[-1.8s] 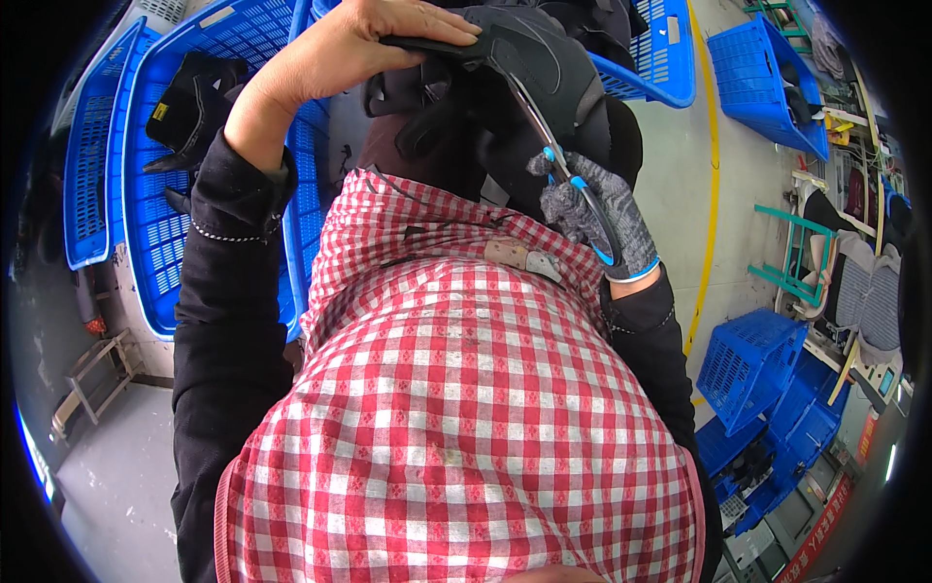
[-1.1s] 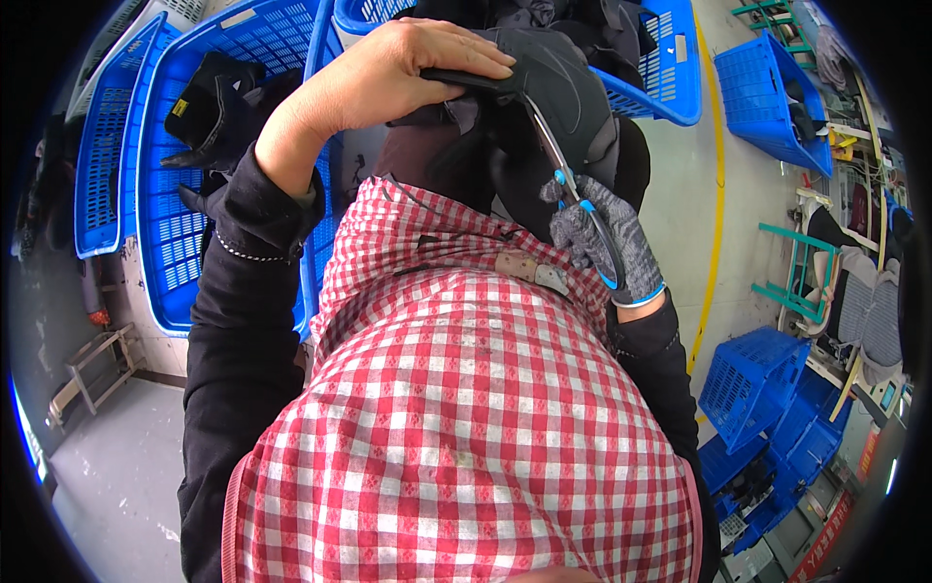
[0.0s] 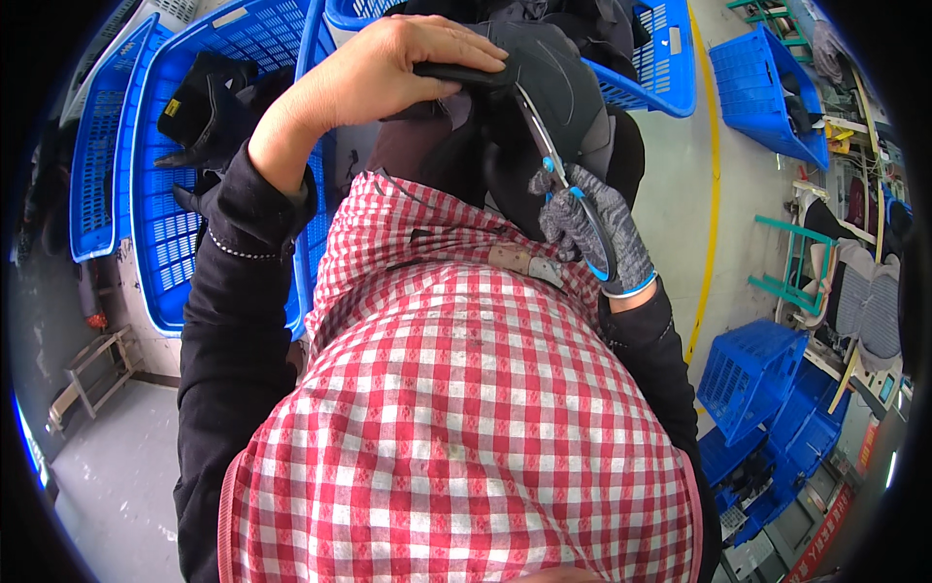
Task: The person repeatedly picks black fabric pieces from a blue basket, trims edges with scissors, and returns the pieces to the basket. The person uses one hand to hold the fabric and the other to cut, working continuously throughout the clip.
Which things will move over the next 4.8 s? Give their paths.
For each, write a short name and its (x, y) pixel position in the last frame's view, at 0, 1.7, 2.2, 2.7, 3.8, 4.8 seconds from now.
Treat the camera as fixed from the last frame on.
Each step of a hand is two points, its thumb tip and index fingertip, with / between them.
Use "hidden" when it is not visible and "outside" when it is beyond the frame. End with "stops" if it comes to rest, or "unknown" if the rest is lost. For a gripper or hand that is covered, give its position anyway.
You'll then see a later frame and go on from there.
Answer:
blue-handled scissors: (564, 179) (604, 139) (636, 150) (641, 149) (650, 136) (595, 223)
black fabric shoe upper: (524, 90) (517, 62) (511, 70) (512, 84) (498, 148) (488, 152)
left hand: (447, 85)/(497, 65) (461, 87)/(483, 53) (470, 71)/(470, 53) (582, 72)/(576, 18) (509, 154)/(508, 120) (515, 150)/(516, 127)
right hand: (552, 195)/(536, 179) (583, 146)/(570, 133) (600, 143)/(604, 125) (597, 153)/(618, 123) (610, 139)/(608, 117) (612, 195)/(578, 199)

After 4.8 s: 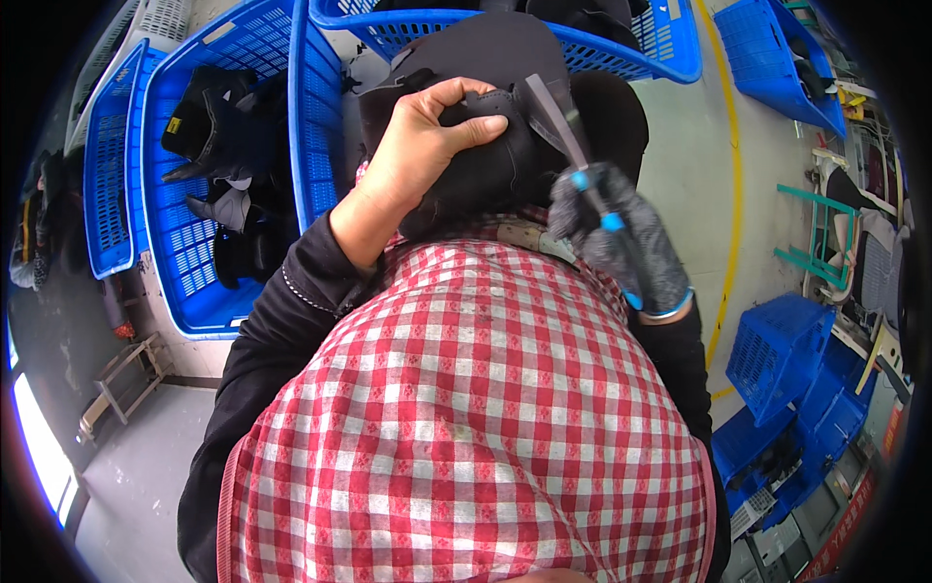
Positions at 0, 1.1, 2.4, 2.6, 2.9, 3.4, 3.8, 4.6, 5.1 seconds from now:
blue-handled scissors: (590, 192) (557, 182) (584, 197) (586, 197) (592, 195) (595, 198) (603, 195) (646, 142) (603, 113)
black fabric shoe upper: (473, 131) (462, 131) (481, 126) (480, 126) (483, 125) (482, 125) (480, 124) (475, 119) (322, 41)
left hand: (500, 126)/(500, 103) (506, 128)/(503, 116) (520, 151)/(519, 123) (520, 152)/(519, 123) (507, 141)/(510, 121) (514, 139)/(512, 112) (517, 143)/(513, 117) (508, 145)/(512, 116) (262, 42)/(274, 30)
right hand: (605, 162)/(569, 169) (537, 204)/(536, 164) (577, 219)/(559, 184) (575, 221)/(562, 187) (583, 215)/(568, 188) (609, 217)/(566, 206) (610, 204)/(578, 204) (632, 150)/(603, 140) (582, 101)/(578, 79)

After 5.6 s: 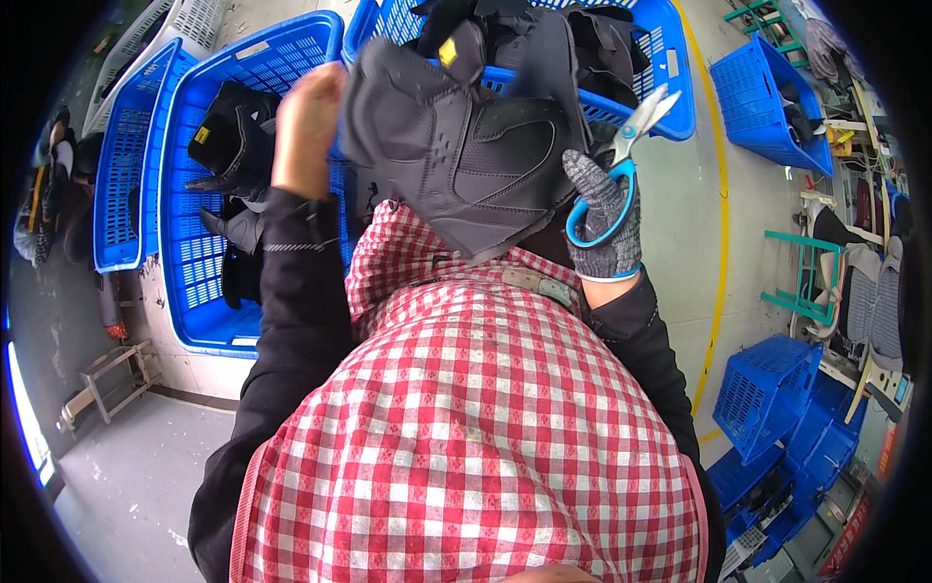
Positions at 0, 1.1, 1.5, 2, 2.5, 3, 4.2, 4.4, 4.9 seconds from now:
blue-handled scissors: (617, 160) (588, 177) (628, 173) (564, 201) (561, 203) (562, 204) (553, 219) stops
black fabric shoe upper: (466, 146) (483, 151) (505, 154) (476, 156) (476, 158) (475, 156) (493, 157) stops
left hand: (321, 73)/(334, 65) (503, 160)/(502, 124) (523, 153)/(523, 126) (521, 165)/(521, 138) (519, 167)/(517, 141) (520, 168)/(517, 139) (501, 181)/(495, 140) (506, 188)/(498, 141) (505, 193)/(496, 141)
right hand: (564, 183)/(557, 147) (549, 172)/(557, 146) (638, 164)/(624, 143) (544, 224)/(548, 179) (540, 224)/(545, 183) (540, 222)/(546, 183) (546, 256)/(528, 213) (545, 254)/(528, 212) (560, 247)/(528, 219)

